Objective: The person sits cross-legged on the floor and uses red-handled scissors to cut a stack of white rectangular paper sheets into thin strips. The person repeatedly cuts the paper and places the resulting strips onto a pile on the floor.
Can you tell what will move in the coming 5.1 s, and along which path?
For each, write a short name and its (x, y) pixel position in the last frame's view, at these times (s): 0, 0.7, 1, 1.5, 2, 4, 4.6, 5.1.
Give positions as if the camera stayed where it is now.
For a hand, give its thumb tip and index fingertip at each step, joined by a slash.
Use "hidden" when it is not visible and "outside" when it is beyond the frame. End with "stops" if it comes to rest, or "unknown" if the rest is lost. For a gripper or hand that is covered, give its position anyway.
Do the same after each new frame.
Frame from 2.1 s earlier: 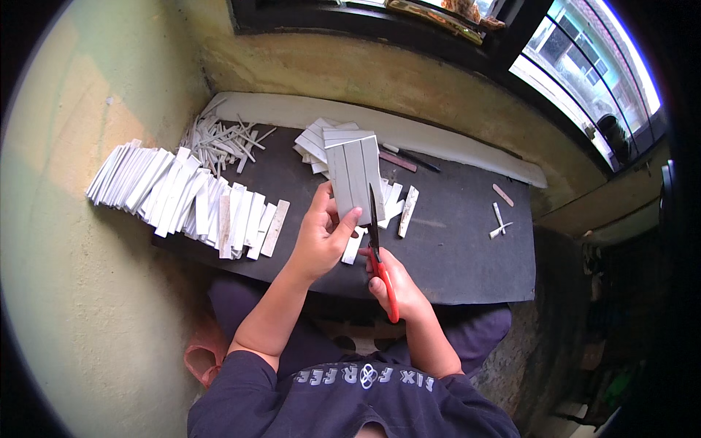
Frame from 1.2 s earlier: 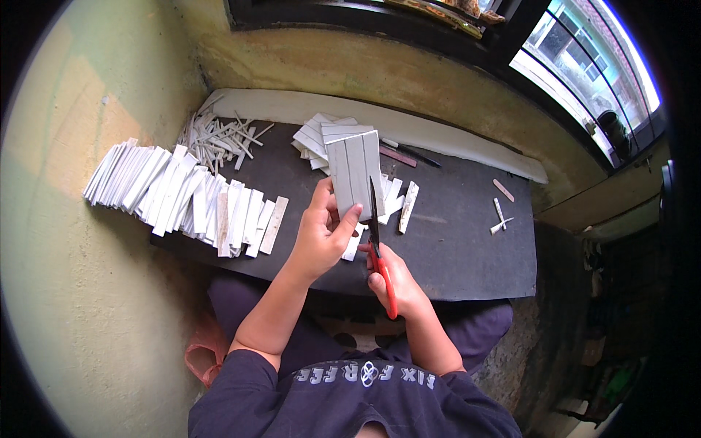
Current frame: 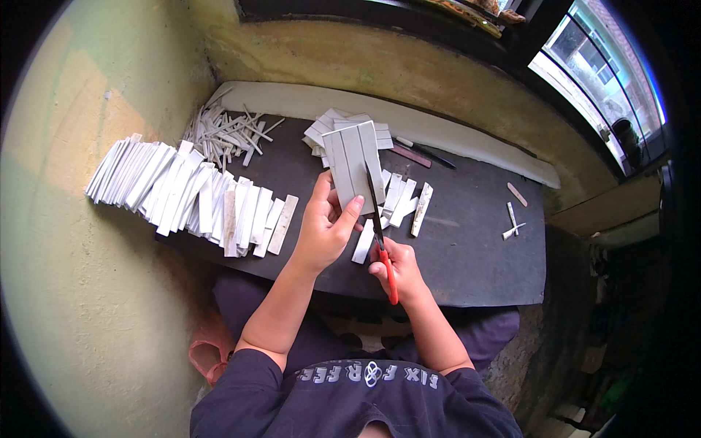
red-handled scissors: (381, 243) (378, 249) (379, 266) (379, 260) (382, 258) (375, 251) stops
white lined paper sheet: (354, 168) (342, 181) (337, 204) (349, 213) stops
left hand: (360, 198)/(351, 172) (326, 180)/(330, 172) (321, 182)/(329, 186) (335, 190)/(343, 198) (344, 190)/(349, 195) (348, 192)/(349, 199) stops
right hand: (362, 270)/(380, 261) (359, 270)/(384, 270) (365, 289)/(385, 285) (371, 289)/(373, 275) (378, 281)/(369, 275) (358, 278)/(374, 266) (352, 273)/(374, 267) (359, 267)/(375, 266)

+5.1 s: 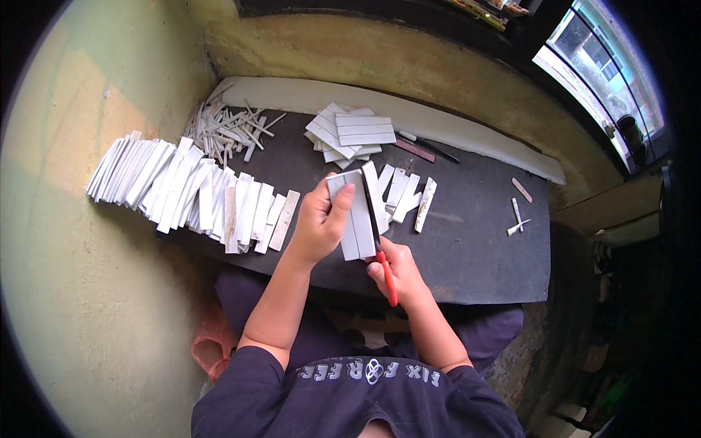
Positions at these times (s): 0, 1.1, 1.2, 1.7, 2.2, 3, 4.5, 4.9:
red-handled scissors: (378, 246) (388, 237) (382, 242) (376, 247) (378, 244) (375, 244) (364, 251) (375, 246)
white lined paper sheet: (353, 214) (356, 186) (327, 159) (347, 158) (358, 161) (351, 158) (321, 179) (353, 194)
left hand: (353, 188)/(356, 194) (354, 208)/(351, 180) (338, 188)/(331, 168) (353, 195)/(348, 170) (360, 199)/(356, 173) (353, 191)/(352, 167) (301, 172)/(308, 192) (338, 191)/(333, 205)
right hand: (361, 264)/(378, 262) (380, 256)/(376, 257) (372, 266)/(374, 262) (364, 277)/(370, 262) (369, 278)/(370, 260) (358, 274)/(374, 263) (348, 274)/(377, 269) (362, 282)/(374, 268)

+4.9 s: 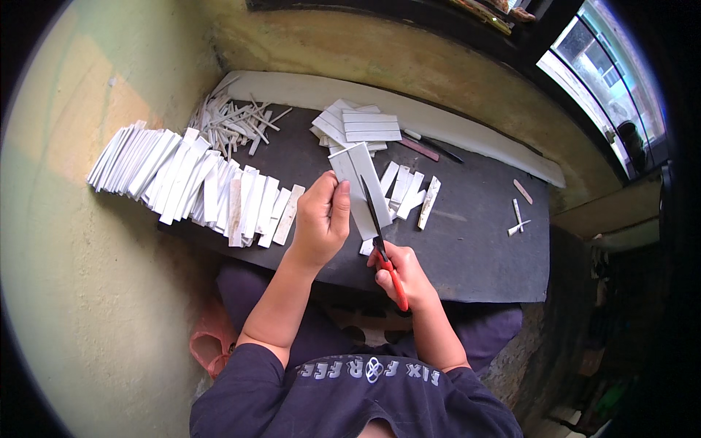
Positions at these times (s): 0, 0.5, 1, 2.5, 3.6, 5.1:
red-handled scissors: (380, 242) (386, 246) (381, 241) (378, 246) (377, 241) (450, 232)
white lined paper sheet: (360, 189) (372, 197) (366, 194) (360, 208) (359, 214) (406, 174)
left hand: (345, 186)/(340, 200) (358, 193)/(354, 197) (353, 187)/(345, 197) (342, 182)/(336, 197) (352, 188)/(342, 200) (383, 183)/(377, 177)
right hand: (367, 277)/(378, 265) (384, 283)/(377, 262) (372, 272)/(380, 266) (366, 271)/(378, 262) (361, 259)/(376, 263) (470, 239)/(431, 261)

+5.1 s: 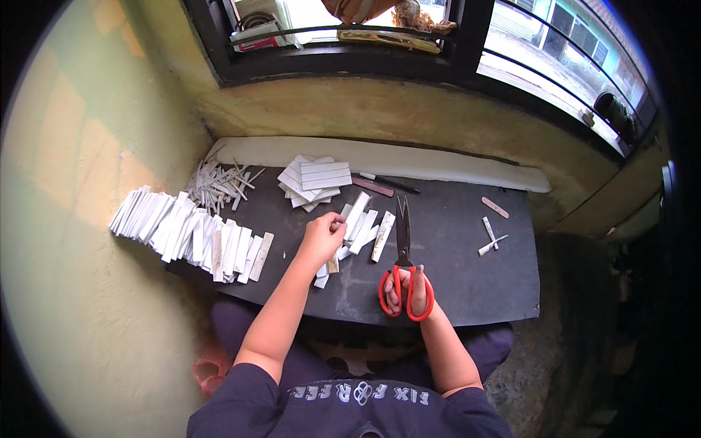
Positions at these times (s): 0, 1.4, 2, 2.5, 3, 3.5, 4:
red-handled scissors: (404, 261) (407, 262) (410, 260) (409, 261) (408, 262) (406, 263) (392, 284)
white lined paper sheet: (355, 214) (323, 220) stops
white lined paper sheet: (325, 175) (325, 175) (325, 175) (325, 175) (327, 174) (333, 175) (313, 214)
left hand: (344, 224)/(340, 219) (269, 257)/(263, 244) (268, 257)/(263, 245) (305, 207)/(301, 208) (320, 186)/(302, 182) (320, 185)/(305, 176) (287, 200)/(285, 187)

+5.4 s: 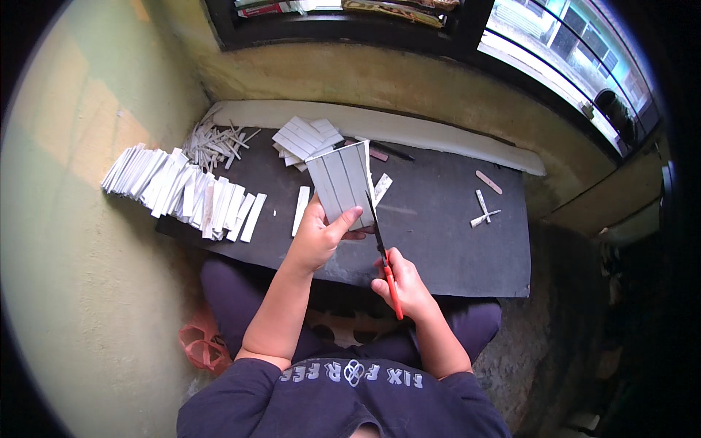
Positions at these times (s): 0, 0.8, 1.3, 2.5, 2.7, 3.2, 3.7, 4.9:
white lined paper sheet: (343, 186) (357, 189) (354, 187) (348, 182) (347, 181) (346, 180) (337, 190) (361, 208)
left hand: (358, 208)/(352, 185) (369, 210)/(364, 189) (369, 209)/(363, 187) (363, 203)/(358, 181) (363, 201)/(355, 178) (361, 200)/(355, 180) (339, 170)/(345, 166) (363, 193)/(369, 190)
right hand: (366, 283)/(388, 270) (388, 287)/(380, 265) (386, 288)/(381, 265) (369, 273)/(388, 267) (366, 271)/(388, 267) (366, 264)/(388, 267) (364, 272)/(389, 268) (371, 269)/(389, 270)

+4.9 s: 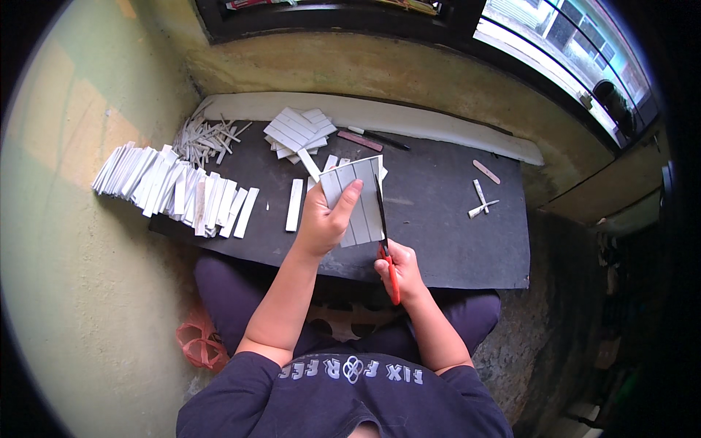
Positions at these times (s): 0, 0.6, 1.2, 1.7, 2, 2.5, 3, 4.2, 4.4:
red-handled scissors: (386, 243) (382, 240) (385, 240) (388, 243) (388, 242) (452, 229) (475, 229) (455, 237) (452, 238)
white lined paper sheet: (355, 201) (351, 199) (356, 209) (360, 212) (363, 214) (440, 207) (466, 208) (438, 148) (451, 153)
right hand: (368, 263)/(385, 263) (365, 257)/(386, 260) (371, 252)/(383, 257) (373, 252)/(379, 257) (373, 249)/(379, 256) (442, 233)/(434, 249) (471, 228)/(459, 247) (448, 245)/(445, 243) (443, 251)/(438, 242)

